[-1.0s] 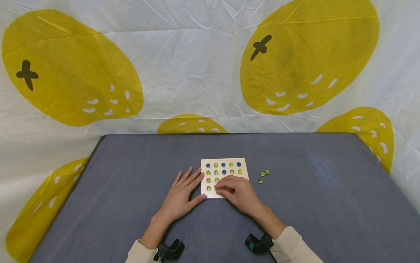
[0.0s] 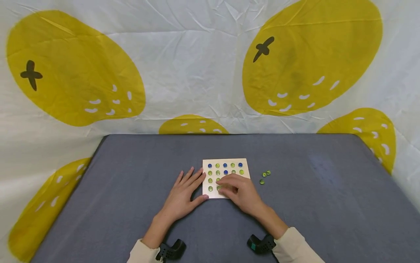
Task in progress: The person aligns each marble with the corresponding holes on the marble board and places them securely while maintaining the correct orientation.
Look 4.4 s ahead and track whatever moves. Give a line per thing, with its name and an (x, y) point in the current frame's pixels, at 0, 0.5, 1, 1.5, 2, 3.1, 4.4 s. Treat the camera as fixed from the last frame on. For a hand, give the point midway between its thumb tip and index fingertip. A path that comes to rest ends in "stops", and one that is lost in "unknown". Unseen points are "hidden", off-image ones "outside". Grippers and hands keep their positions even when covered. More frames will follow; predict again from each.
right hand: (222, 189) (230, 183) (250, 179) (266, 178) (267, 181) (265, 185) (264, 185)

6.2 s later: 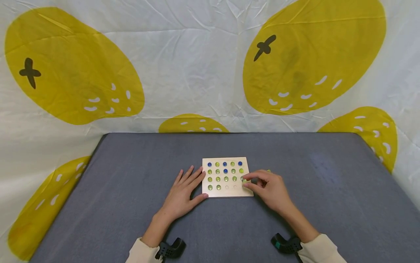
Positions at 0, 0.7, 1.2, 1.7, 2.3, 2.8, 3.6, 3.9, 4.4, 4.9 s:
green glass marble: (245, 180) (232, 184) (228, 186) stops
right hand: (248, 183) (236, 185) (231, 188) (230, 189) (230, 189) (231, 188) (250, 177) (258, 174) (264, 172) (269, 174)

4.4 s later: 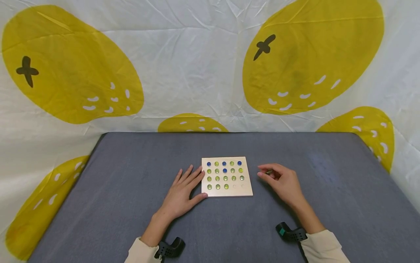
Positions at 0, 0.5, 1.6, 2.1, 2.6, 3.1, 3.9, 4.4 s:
green glass marble: (264, 173) (264, 172) (260, 177) (258, 179) (259, 179) (259, 178) (250, 178) (242, 182)
right hand: (264, 172) (268, 174) (264, 178) (263, 180) (263, 180) (263, 180) (254, 180) (245, 184)

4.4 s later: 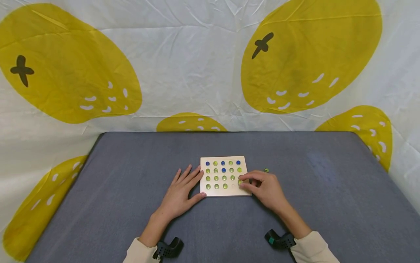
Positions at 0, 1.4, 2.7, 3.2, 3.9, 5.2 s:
right hand: (244, 184) (237, 189) (238, 188) (249, 178) (267, 169) (270, 172)

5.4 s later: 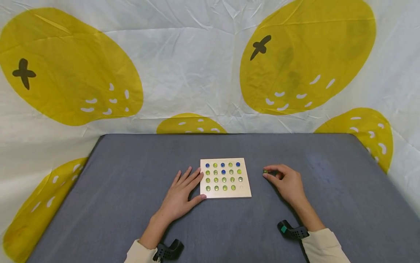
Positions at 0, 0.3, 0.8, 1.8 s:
green glass marble: (265, 172) (264, 172) (252, 177) hidden
right hand: (269, 173) (268, 173) (256, 179) unknown

